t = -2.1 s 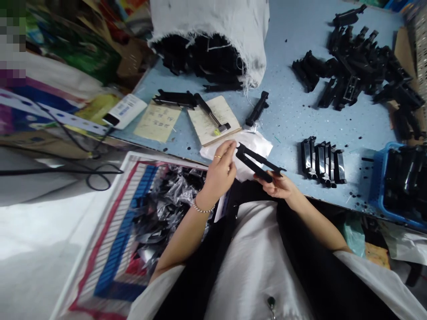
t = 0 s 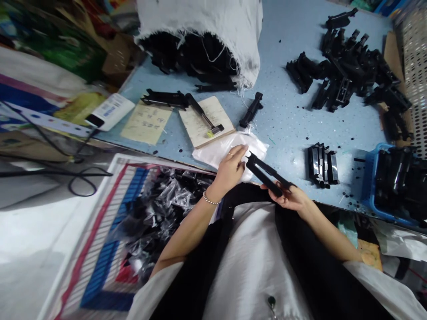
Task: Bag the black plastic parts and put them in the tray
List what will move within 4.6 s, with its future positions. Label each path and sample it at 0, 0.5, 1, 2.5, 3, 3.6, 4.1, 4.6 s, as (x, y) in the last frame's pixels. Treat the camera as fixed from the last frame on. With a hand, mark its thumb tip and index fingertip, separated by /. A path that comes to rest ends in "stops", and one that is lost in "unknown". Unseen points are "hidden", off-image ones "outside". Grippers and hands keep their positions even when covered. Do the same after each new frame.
black plastic part: (268, 175) (247, 189) hidden hidden hidden hidden hidden hidden
black plastic part: (316, 164) (316, 164) (303, 170) (263, 172) (183, 190) hidden hidden hidden
black plastic part: (330, 167) (330, 167) (330, 167) (330, 167) (330, 167) (317, 158) (294, 148) (284, 140)
clear plastic bag: (244, 160) (239, 174) hidden hidden hidden hidden hidden hidden
clear plastic bag: hidden hidden hidden (243, 160) (183, 191) hidden hidden hidden
left hand: (240, 163)/(250, 148) (228, 190)/(229, 180) unknown
right hand: (275, 183)/(271, 187) (266, 180)/(259, 174) (310, 156)/(299, 155) (270, 183)/(263, 184) (292, 169)/(288, 160) (318, 168)/(315, 168) (293, 160)/(287, 161) (283, 152)/(283, 154)

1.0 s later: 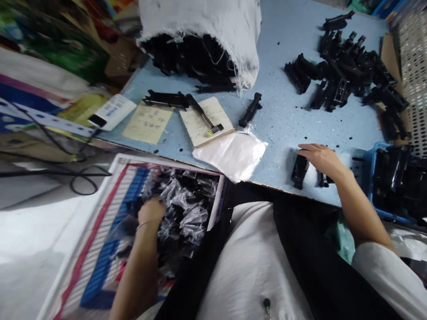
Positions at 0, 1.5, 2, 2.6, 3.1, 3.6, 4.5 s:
black plastic part: (301, 169) (262, 170) (182, 188) hidden hidden hidden hidden
black plastic part: (325, 177) (325, 177) (325, 177) (314, 157) (295, 143) (284, 137) (291, 188)
clear plastic bag: hidden (242, 159) (182, 190) hidden hidden hidden hidden
clear plastic bag: hidden hidden (259, 152) (259, 152) (259, 149) (260, 151) (271, 170)
right hand: (308, 155)/(297, 154) (269, 181)/(261, 183) (290, 167)/(286, 158) (316, 167)/(314, 167) (291, 158)/(286, 159) (282, 151)/(281, 153) (288, 193)/(279, 199)

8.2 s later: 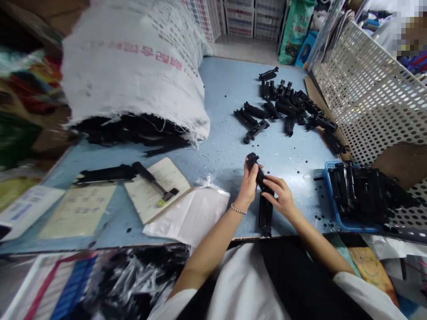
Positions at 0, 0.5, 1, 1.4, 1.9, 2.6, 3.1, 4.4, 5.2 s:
black plastic part: (260, 175) (254, 191) (248, 202) (272, 204) stops
black plastic part: (256, 132) (256, 132) (256, 132) (247, 146) (250, 177) (247, 207) (261, 195) stops
black plastic part: hidden hidden hidden hidden hidden hidden (253, 169) (244, 210) hidden
black plastic part: hidden hidden hidden hidden hidden hidden (282, 125) (283, 119) (258, 204)
left hand: (255, 164)/(254, 159) (251, 174)/(255, 173) (244, 187)/(242, 178) (246, 184)/(228, 166) (257, 183)/(246, 168) (243, 199)/(238, 185) (248, 170)/(251, 164) (239, 201)/(235, 189) (254, 191)/(259, 180)
right hand: (267, 191)/(265, 179) (265, 176)/(260, 183) (249, 146)/(244, 145) (245, 147)/(246, 144) (255, 160)/(256, 170) (280, 125)/(283, 124) (268, 183)/(263, 174) (278, 126)/(278, 124) (269, 193)/(269, 180)

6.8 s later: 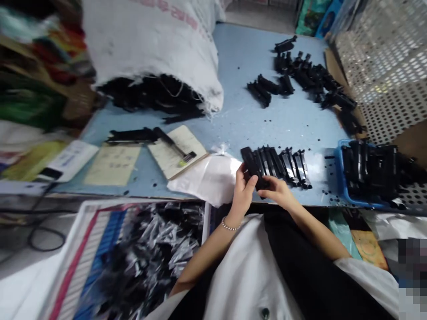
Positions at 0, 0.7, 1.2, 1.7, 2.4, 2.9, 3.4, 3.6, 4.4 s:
black plastic part: (264, 162) (264, 162) (264, 162) (264, 162) (264, 162) (262, 167) (244, 184) (243, 182) (236, 165)
black plastic part: (254, 169) (228, 160) (216, 159) (225, 189) (208, 185) hidden hidden hidden hidden
clear plastic bag: hidden (222, 181) (214, 181) (213, 179) (216, 179) hidden hidden hidden hidden
left hand: (251, 174)/(243, 162) (223, 179)/(222, 182) (204, 185)/(213, 187) (208, 187)/(214, 167) (231, 207)/(240, 187) (143, 224)/(143, 219) (224, 181)/(224, 186) (219, 181)/(218, 184) (212, 183)/(216, 178)
right hand: (256, 193)/(257, 181) (243, 174)/(239, 173) (231, 169)/(230, 170) (246, 188)/(237, 200) (226, 203)/(229, 195) (258, 156)/(248, 156) (257, 176)/(246, 174) (259, 184)/(252, 174) (242, 180)/(238, 178)

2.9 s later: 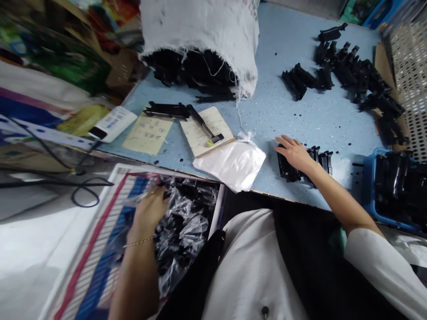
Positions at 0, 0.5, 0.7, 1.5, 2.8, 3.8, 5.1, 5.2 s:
black plastic part: (299, 160) (299, 160) (299, 160) (299, 160) (299, 160) (288, 159) (257, 180) (255, 173)
black plastic part: (286, 163) (265, 176) (265, 174) (264, 155) (264, 179) hidden hidden hidden
clear plastic bag: hidden (244, 170) (245, 173) (243, 172) (254, 166) hidden hidden hidden
clear plastic bag: hidden hidden hidden hidden hidden (246, 166) (235, 168) (245, 163)
left hand: (169, 194)/(169, 190) (247, 169)/(246, 174) (243, 169)/(240, 171) (238, 169)/(241, 165) (251, 186)/(263, 166) (250, 170)/(249, 172) (230, 167)/(239, 156) (243, 180)/(254, 168)
right hand: (285, 151)/(273, 149) (280, 171)/(269, 166) (282, 179)/(276, 168) (270, 172)/(263, 169) (274, 179)/(266, 190) (295, 169)/(294, 163) (265, 188)/(260, 193) (260, 183)/(258, 186)

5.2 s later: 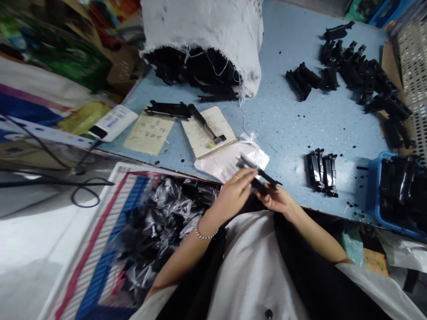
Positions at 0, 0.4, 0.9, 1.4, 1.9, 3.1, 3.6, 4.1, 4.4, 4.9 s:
black plastic part: (329, 174) (329, 174) (329, 174) (329, 174) (329, 174) (329, 174) (330, 177) (318, 179) (299, 162) (278, 159)
black plastic part: (315, 171) (315, 171) (312, 171) (295, 175) (258, 160) (254, 175) (174, 209) hidden hidden hidden
black plastic part: (258, 176) (244, 186) hidden hidden hidden hidden hidden hidden hidden hidden
clear plastic bag: (248, 166) (236, 176) hidden hidden hidden hidden hidden hidden hidden hidden
clear plastic bag: hidden hidden hidden (248, 170) (245, 172) (251, 166) (180, 199) hidden hidden hidden
left hand: (246, 183)/(257, 171) (242, 199)/(255, 187) (185, 201)/(187, 202) (247, 168)/(244, 173) (242, 168)/(243, 166) (264, 208)/(273, 183) (151, 216)/(158, 217) (156, 227)/(155, 227) (213, 182)/(210, 182) (245, 168)/(243, 170)
right hand: (263, 186)/(261, 188) (254, 195)/(247, 190) (314, 164)/(301, 159) (307, 171)/(302, 168) (262, 171)/(260, 175) (255, 187)/(259, 190) (331, 168)/(318, 158) (330, 169)/(322, 164) (309, 167)/(307, 163) (277, 172)/(272, 175)

